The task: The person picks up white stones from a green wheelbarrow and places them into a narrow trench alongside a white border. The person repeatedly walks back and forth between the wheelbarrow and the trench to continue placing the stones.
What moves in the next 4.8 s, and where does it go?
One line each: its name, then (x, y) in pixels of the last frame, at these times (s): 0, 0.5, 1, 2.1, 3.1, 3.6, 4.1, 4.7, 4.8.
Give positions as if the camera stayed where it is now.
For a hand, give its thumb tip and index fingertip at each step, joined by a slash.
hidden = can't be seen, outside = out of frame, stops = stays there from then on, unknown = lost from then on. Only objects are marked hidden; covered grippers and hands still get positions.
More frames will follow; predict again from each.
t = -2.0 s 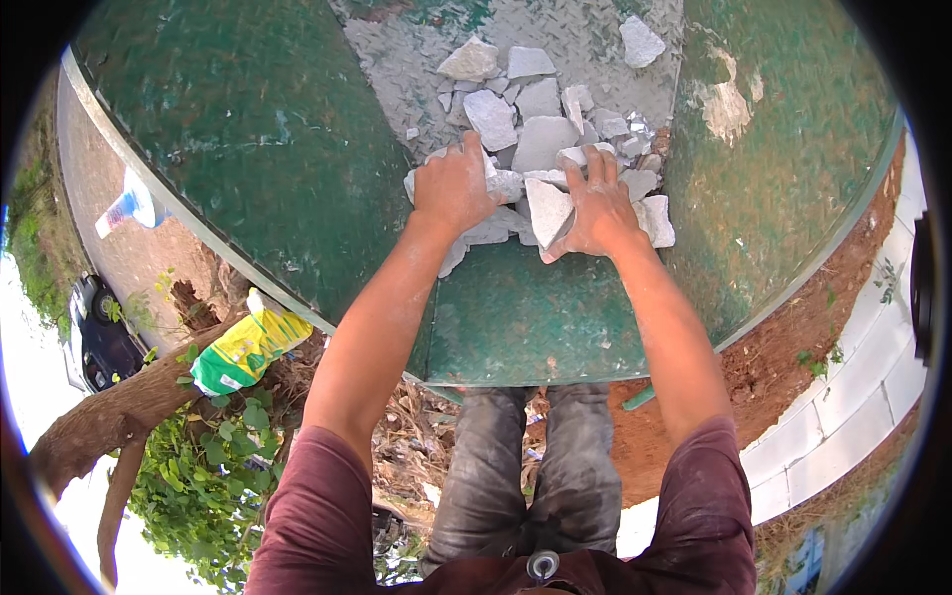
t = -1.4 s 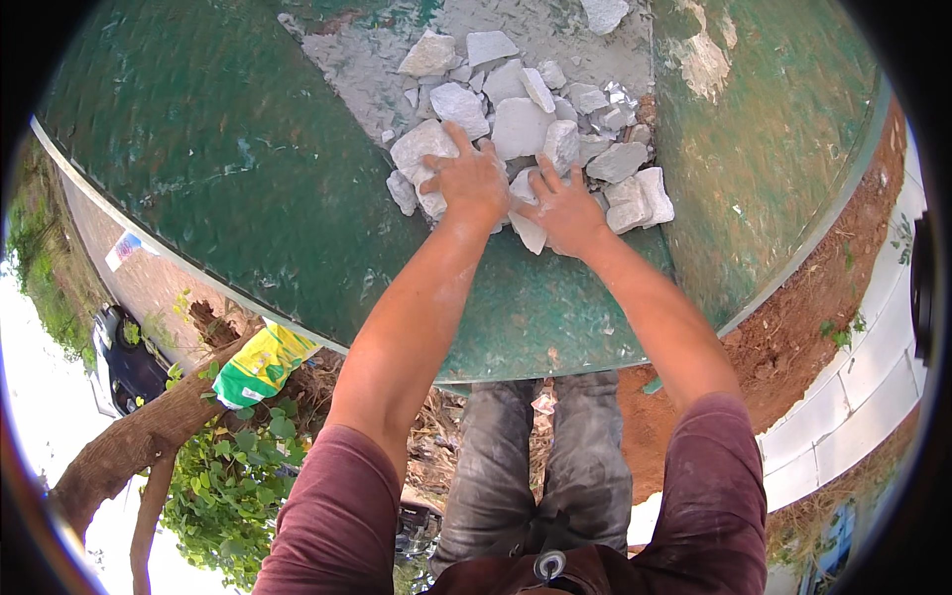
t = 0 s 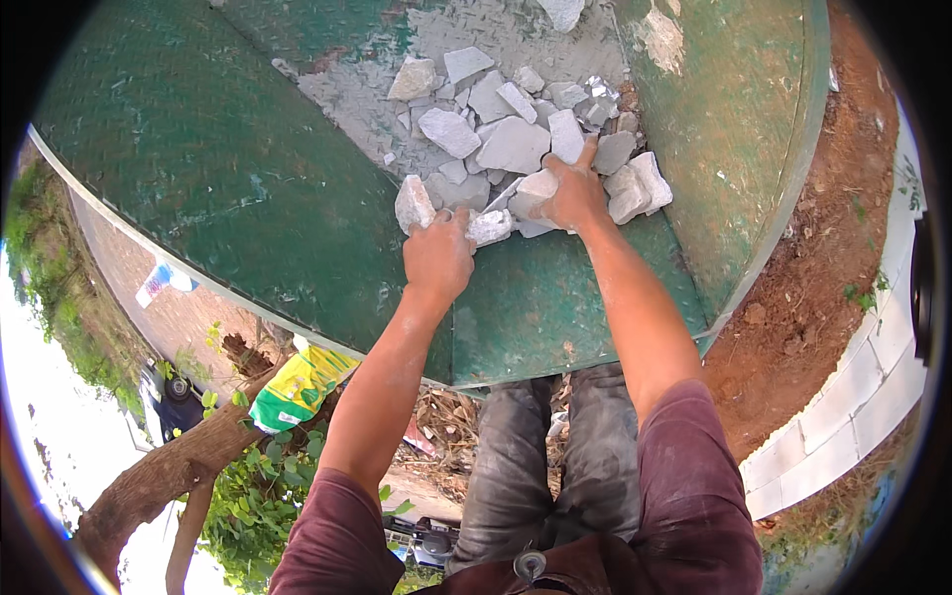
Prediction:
bunch of rough white stone chunks: (446, 217) (490, 395) (672, 487) (776, 541) (739, 557) (706, 556) hidden hidden hidden
bunch of flat white stone pieces: (544, 184) (637, 414) (632, 518) (674, 577) (667, 586) (646, 593) (671, 586) (680, 574) (684, 575)
left hand: (469, 243)/(459, 215) (472, 441)/(450, 408) (626, 525)/(633, 504) (776, 549)/(782, 540) (741, 561)/(744, 557) (709, 559)/(715, 548) (695, 536)/(699, 528) (678, 562)/(681, 559) (677, 560)/(677, 557)
right hand: (540, 212)/(550, 163) (630, 427)/(661, 387) (634, 525)/(636, 512) (670, 578)/(664, 571) (663, 589)/(660, 583) outside/(635, 589) (669, 588)/(665, 581) (677, 577)/(671, 581) (676, 577)/(673, 580)

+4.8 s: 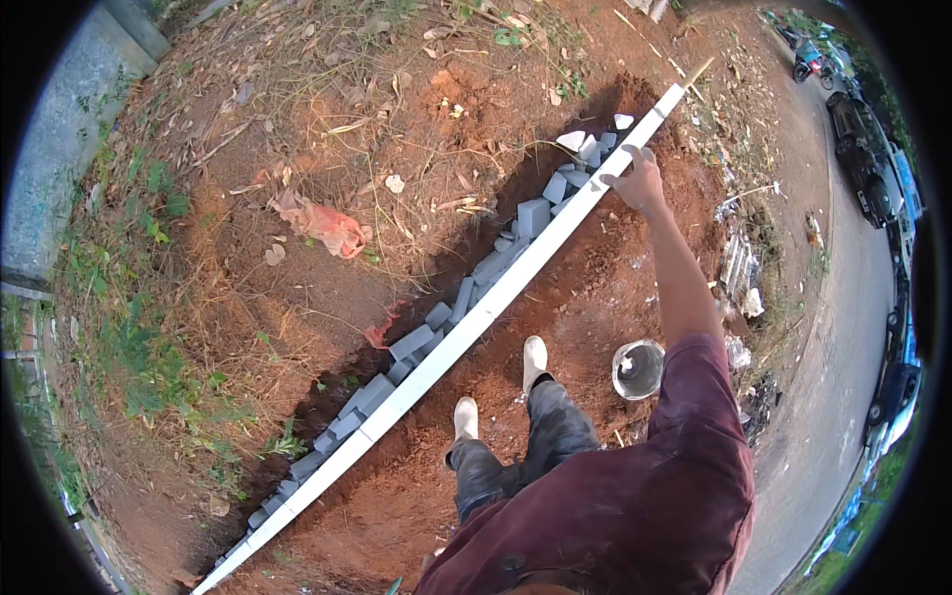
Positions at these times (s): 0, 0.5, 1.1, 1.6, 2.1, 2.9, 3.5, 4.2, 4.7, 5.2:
left hand: (447, 547)/(444, 550) (412, 420)/(401, 405) (458, 513)/(462, 498) (452, 577)/(460, 570) outside outside outside outside outside outside
right hand: (608, 179)/(629, 146) (526, 536)/(528, 542) (357, 578)/(353, 571) outside/(321, 588) outside outside outside outside outside outside

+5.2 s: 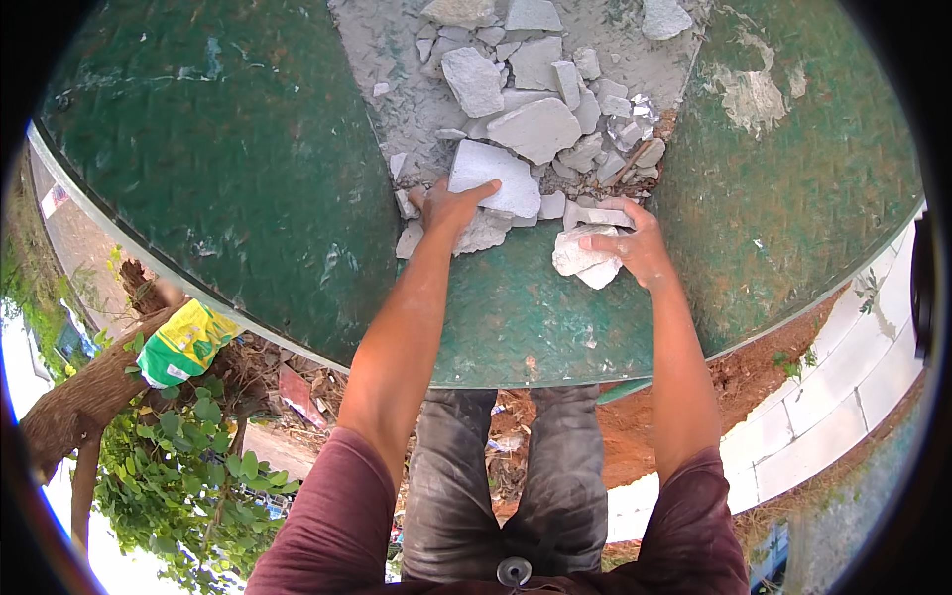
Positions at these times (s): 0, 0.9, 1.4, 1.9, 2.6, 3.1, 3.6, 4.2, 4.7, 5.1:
square white slab bunched with grey stones: (488, 190) (505, 225) (508, 465) (664, 532) (679, 562) (658, 559) (624, 560) (606, 564) (586, 568) (574, 572)
small bunch of whitish stones: (592, 245) (608, 423) (595, 561) (535, 559) (568, 568) (542, 580) (530, 579) (531, 580) (539, 586) (546, 580)
left hand: (498, 187)/(443, 182) (512, 234)/(484, 217) (505, 482)/(505, 419) (671, 527)/(657, 498) (685, 563)/(678, 549) (658, 561)/(653, 553) (624, 564)/(621, 558) (604, 567)/(605, 560) (587, 568)/(587, 561) (574, 571)/(574, 564)
right hand: (587, 243)/(598, 211) (635, 438)/(644, 384) (619, 575)/(627, 547) (526, 570)/(537, 552) (556, 575)/(564, 560) (528, 585)/(532, 574) (520, 583)/(523, 575) (524, 582)/(526, 577) (535, 589)/(534, 584) (548, 581)/(547, 581)

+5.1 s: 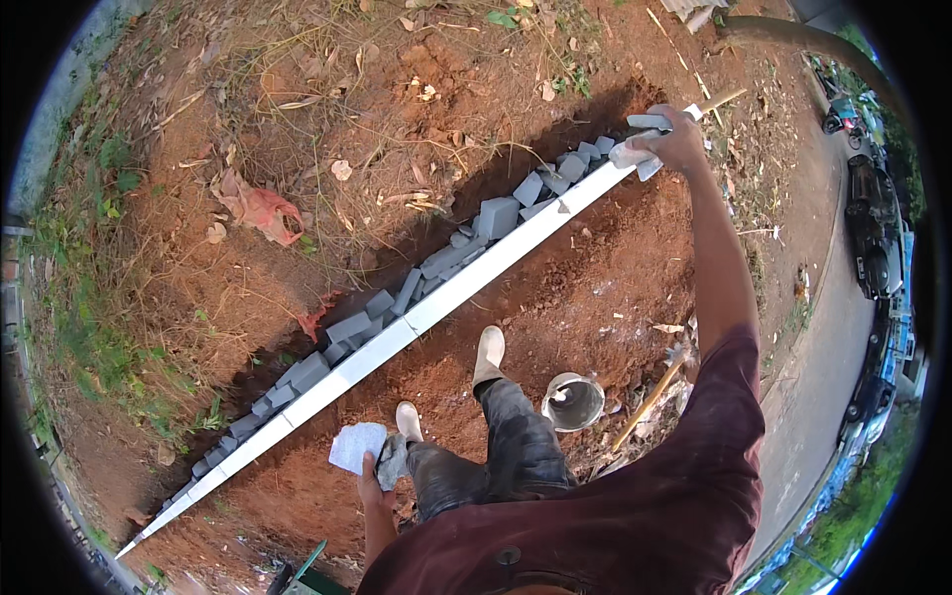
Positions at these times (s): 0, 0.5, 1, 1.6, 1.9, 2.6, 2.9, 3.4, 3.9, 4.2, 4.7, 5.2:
square white slab bunched with grey stones: (367, 452) (401, 390) (558, 136) hidden hidden hidden hidden hidden hidden hidden hidden hidden
left hand: (366, 455)/(372, 445) (402, 391)/(405, 382) (545, 146)/(528, 166) (413, 508)/(401, 511) (447, 517)/(450, 520) (413, 559)/(424, 554) (394, 555)/(405, 549) outside outside outside outside outside
right hand: (633, 145)/(651, 115) (587, 307)/(595, 291) (625, 381)/(628, 374) (546, 330)/(548, 327) (451, 321)/(462, 311) (306, 461)/(305, 451) (257, 528)/(252, 518) (284, 564)/(282, 559) (288, 573)/(285, 569) outside outside/(310, 594) (333, 594)/(325, 592)

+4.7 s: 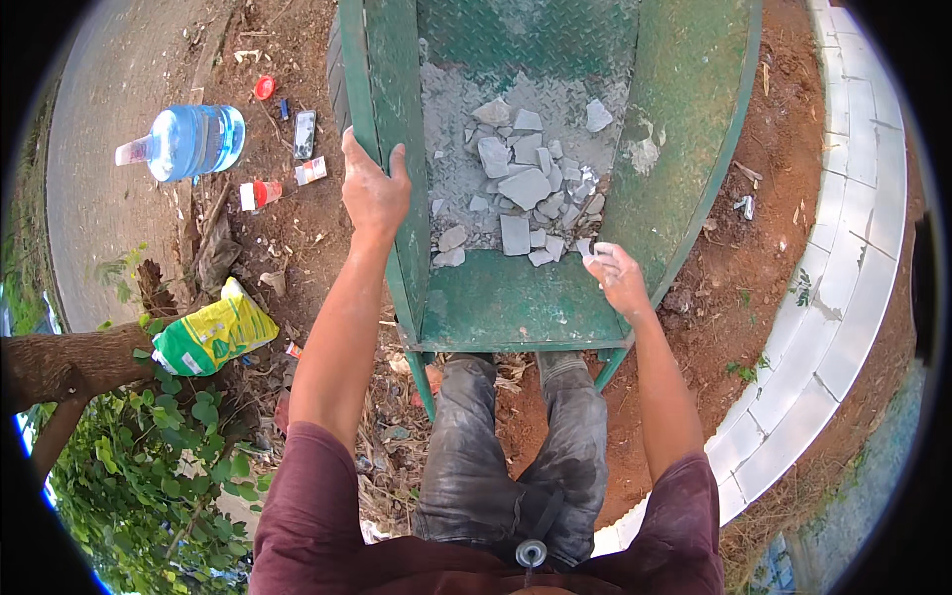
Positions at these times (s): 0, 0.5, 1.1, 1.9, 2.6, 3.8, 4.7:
large stack of stones with long white slab: (519, 176) (509, 179) (501, 201) (511, 212) (517, 223) (541, 236) (571, 459)
left hand: (401, 148)/(349, 130) (393, 153)/(353, 143) (388, 153)/(354, 143) (484, 216)/(442, 182) (508, 215)/(486, 225) (533, 215)/(521, 227) (556, 446)/(547, 435)
right hand: (586, 261)/(597, 248) (498, 192)/(521, 161) (492, 182)/(489, 163) (526, 230)/(542, 187) (528, 225)/(541, 213) (572, 217)/(554, 228) (580, 457)/(571, 433)

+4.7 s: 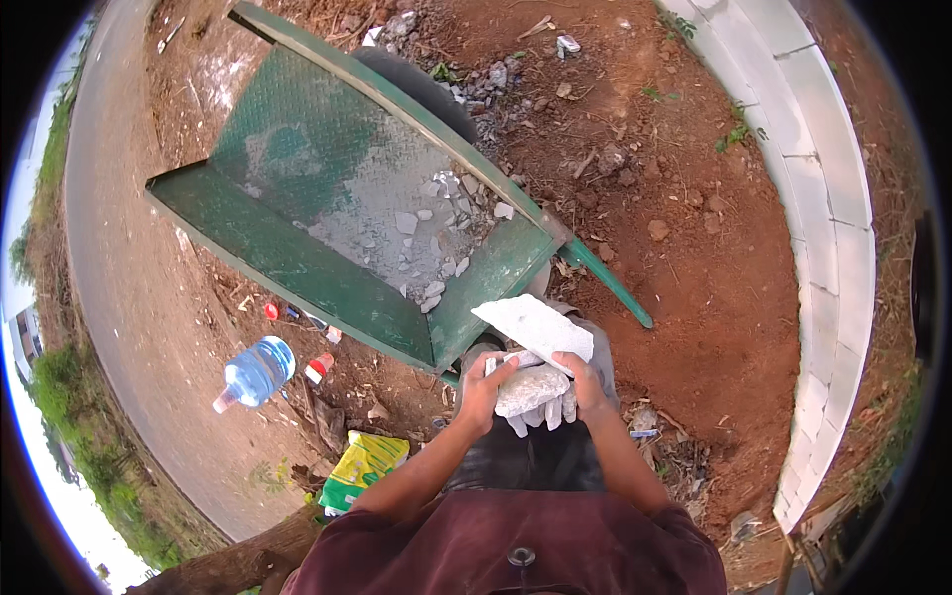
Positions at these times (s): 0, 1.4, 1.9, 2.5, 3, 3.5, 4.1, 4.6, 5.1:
large stack of stones with long white slab: (533, 361) (807, 483) (799, 521) (803, 529) (816, 522) (823, 494) (825, 489) hidden hidden
left hand: (514, 361)/(512, 358) (813, 471)/(806, 465) (803, 516)/(799, 508) (808, 520)/(804, 518) (821, 514)/(817, 513) (827, 486)/(820, 489) (821, 478)/(814, 475) (772, 520)/(761, 521) (784, 512)/(774, 510)
right hand: (558, 355)/(547, 342) (801, 494)/(799, 480) (790, 530)/(790, 518) (799, 536)/(800, 527) (814, 527)/(812, 520) (829, 489)/(823, 486) (821, 501)/(815, 497) (821, 492)/(813, 489) (832, 448)/(832, 446)

